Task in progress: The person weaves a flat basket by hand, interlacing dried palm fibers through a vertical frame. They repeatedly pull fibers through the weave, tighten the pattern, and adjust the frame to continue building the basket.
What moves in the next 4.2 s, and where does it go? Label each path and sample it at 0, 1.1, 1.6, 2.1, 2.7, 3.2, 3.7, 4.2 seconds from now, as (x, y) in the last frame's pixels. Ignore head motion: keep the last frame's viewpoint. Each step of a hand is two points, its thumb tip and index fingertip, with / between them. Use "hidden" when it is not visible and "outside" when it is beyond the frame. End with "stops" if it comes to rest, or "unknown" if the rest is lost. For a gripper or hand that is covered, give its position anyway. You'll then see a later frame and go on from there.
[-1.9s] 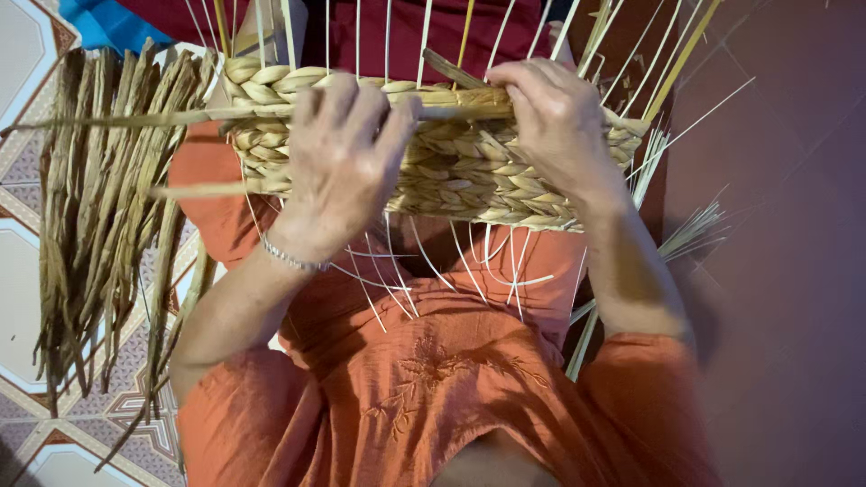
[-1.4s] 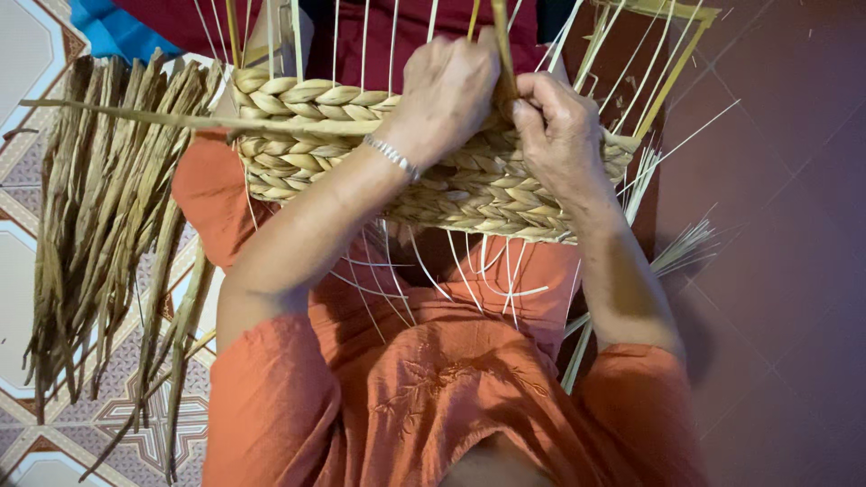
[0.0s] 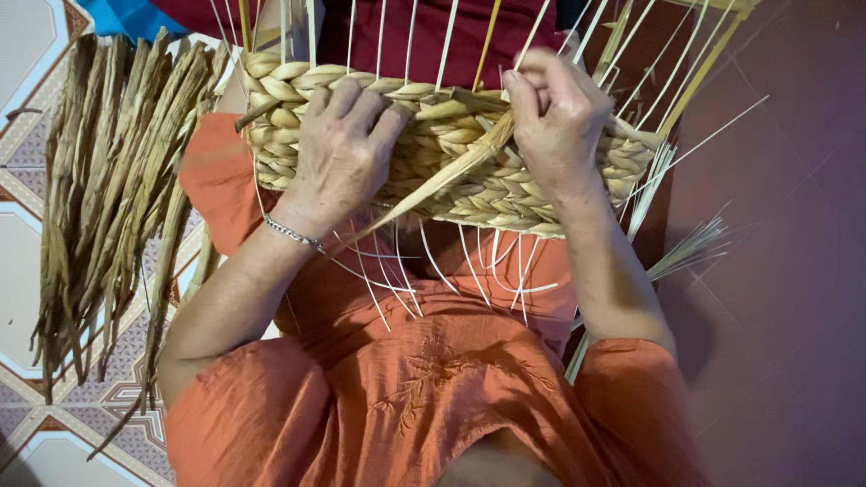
woven basket on wire frame: (447, 146) (459, 142) (465, 149) (452, 145) (459, 151) (453, 151) (450, 141) (460, 142)
dried fiber strand: (440, 179) (520, 25) (533, 11) (481, 37) (438, 58) (387, 55) (237, 127) (254, 113)
left hand: (399, 119)/(401, 109) (475, 131)/(467, 123) (508, 47)/outside (435, 75)/(428, 75) (381, 101)/(378, 108) (312, 105)/(310, 116) (167, 90)/(217, 92) (362, 114)/(361, 103)
right hand: (516, 71)/(514, 72) (524, 71)/(532, 42) (506, 93)/(510, 104) (600, 238)/(607, 248) outside (551, 299)/(560, 311) (487, 120)/(467, 95) (486, 112)/(471, 84)

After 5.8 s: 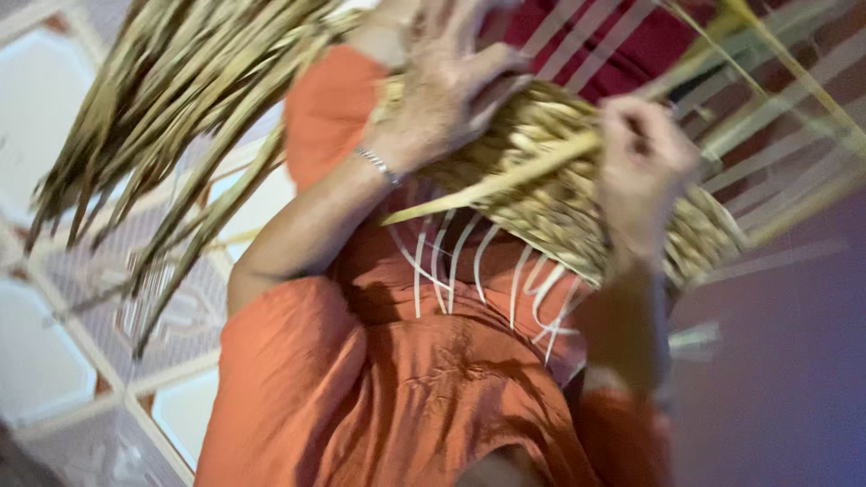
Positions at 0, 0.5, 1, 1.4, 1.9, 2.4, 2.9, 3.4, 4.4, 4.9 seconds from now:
woven basket on wire frame: (548, 169) (559, 141) (556, 134) (597, 153) (602, 158) (597, 158) (589, 161) (595, 163) stops
dried fiber strand: (501, 183) (487, 200) (471, 193) (520, 181) (583, 150) (400, 33) (640, 49) hidden hidden hidden
dried fiber strand: hidden hidden hidden (423, 17) (457, 2) outside (374, 19) (496, 151) outside (641, 33)
right hand: (616, 107)/(608, 105) (633, 121)/(638, 111) (626, 104)/(635, 94) (634, 140)/(638, 139) (653, 101)/(657, 100) (625, 104)/(622, 80) (638, 108)/(627, 103) (609, 91)/(600, 89) (608, 92)/(601, 67) (623, 83)/(617, 77)

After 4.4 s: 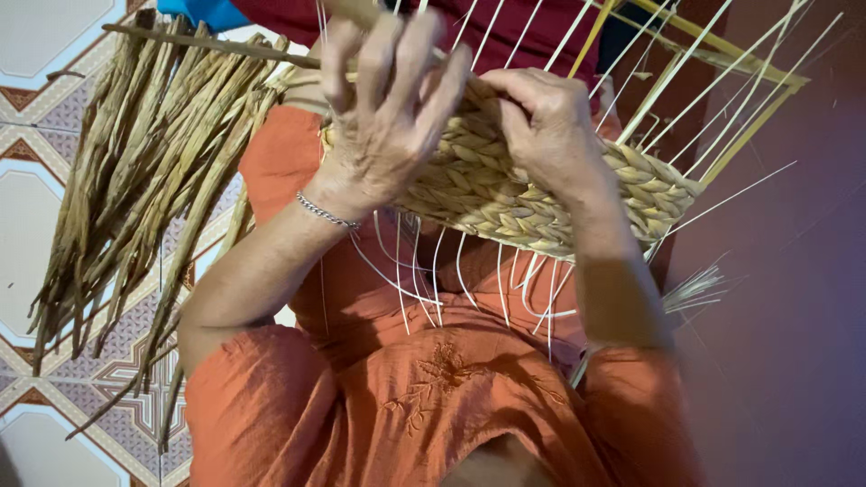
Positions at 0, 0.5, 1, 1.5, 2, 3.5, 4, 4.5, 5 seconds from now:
woven basket on wire frame: (507, 162) (512, 163) (514, 164) (501, 159) (493, 160) (491, 153) (476, 155) (483, 156) (475, 158)
dried fiber strand: (352, 11) (508, 39) (363, 33) (292, 43) (290, 41) hidden hidden hidden hidden
left hand: (435, 90)/(447, 57) (483, 35)/(487, 24) (426, 96)/(440, 53) (411, 134)/(372, 99) (379, 80)/(380, 62) (377, 135)/(353, 101) (360, 74)/(365, 52) (366, 47)/(375, 61) (300, 79)/(277, 1)
right hand: (494, 99)/(479, 79) (509, 86)/(503, 82) (480, 90)/(470, 90) (462, 66)/(477, 48) (452, 91)/(444, 88) (428, 58)/(438, 43) (420, 77)/(412, 70) (435, 64)/(429, 54) (400, 102)/(395, 84)

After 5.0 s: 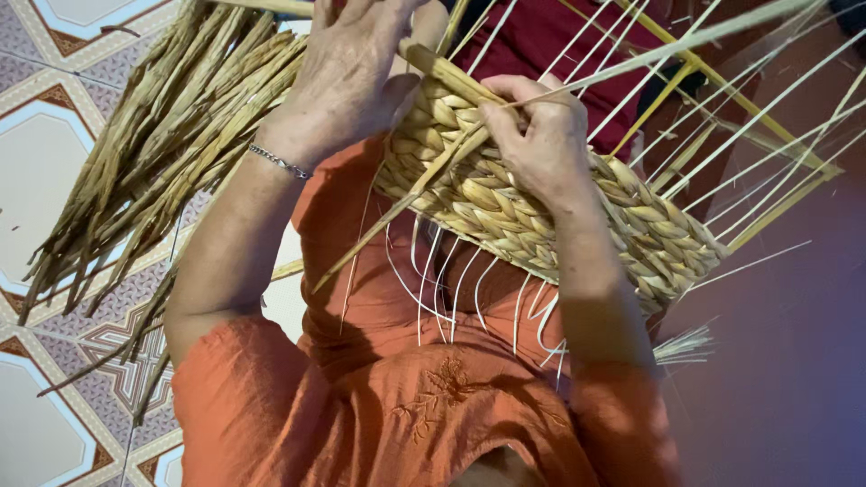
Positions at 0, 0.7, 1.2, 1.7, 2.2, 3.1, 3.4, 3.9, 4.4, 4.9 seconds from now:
woven basket on wire frame: (548, 183) (551, 194) (549, 190) (548, 188) (551, 187) (549, 186) (548, 187) (567, 194) (567, 187) (573, 207)
left hand: (408, 68)/outside (407, 103)/(405, 117) (397, 72)/(399, 49) (426, 78)/(420, 52) (469, 146)/(475, 76) (457, 90)/(462, 64) (393, 67)/(378, 60) (411, 83)/(398, 51) (460, 76)/(435, 66) (430, 132)/(403, 134)
right hand: (491, 113)/(489, 95) (495, 100)/(491, 93) (487, 106)/(486, 100) (484, 105)/(484, 88) (494, 102)/(492, 89) (499, 112)/(496, 88) (514, 79)/(515, 100) (572, 112)/(599, 74) (679, 290)/(702, 274) (694, 244)/(726, 233)

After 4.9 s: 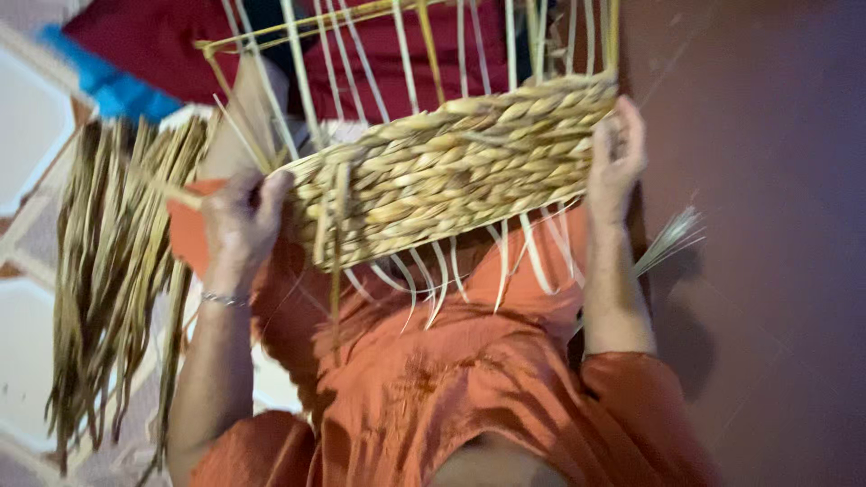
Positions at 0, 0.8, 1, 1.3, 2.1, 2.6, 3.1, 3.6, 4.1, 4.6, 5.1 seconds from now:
woven basket on wire frame: (453, 162) (449, 173) (455, 175) (453, 168) (397, 187) (409, 194) (403, 194) (380, 196) (369, 191) (380, 188) (361, 203)
long dried fiber strand: hidden hidden hidden hidden (72, 371) (72, 371) (72, 371) (72, 371) (125, 383) (53, 383) outside
left hand: (279, 177)/(264, 190) (292, 191)/(284, 202) (300, 193)/(292, 202) (294, 175)/(278, 171) (289, 208)/(283, 183) (325, 159)/(314, 157) (306, 209)/(292, 186) (237, 183)/(249, 190) (207, 184)/(199, 187) unknown
right hand: (596, 126)/(621, 97) (600, 144)/(624, 116) (606, 147)/(631, 120) (615, 141)/(640, 116) (338, 186)/(313, 161) (349, 169)/(338, 164) (327, 170)/(316, 170) (322, 162)/(320, 157) (321, 163)/(317, 155) (329, 160)/(316, 139) (334, 199)/(321, 189)

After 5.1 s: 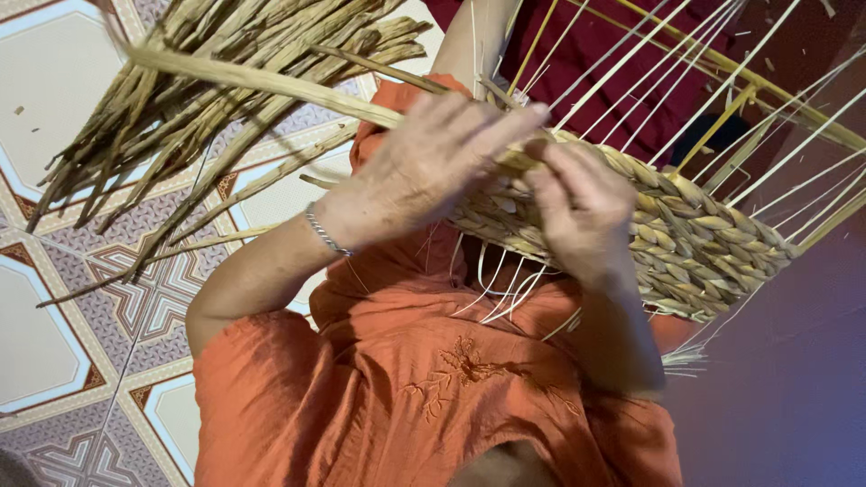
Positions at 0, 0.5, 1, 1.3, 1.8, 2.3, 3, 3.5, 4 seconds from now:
long dried fiber strand: (304, 91) (356, 130) (471, 237) (345, 216) (477, 241) (441, 276) (505, 271) (483, 339) (498, 208)
left hand: (501, 164)/(523, 103) (443, 138)/(448, 110) (455, 204)/(450, 198) (442, 148)/(442, 127) (469, 203)/(465, 173) (471, 206)/(463, 203) (509, 200)/(513, 160) (508, 164)/(507, 151) (442, 162)/(450, 136)
right hand: (541, 165)/(534, 148) (532, 186)/(534, 155) (532, 160)/(532, 151) (513, 190)/(513, 175) (527, 173)/(530, 149) (533, 178)/(530, 167) (529, 176)/(528, 154) (520, 161)/(514, 147) (656, 145)/(645, 147)

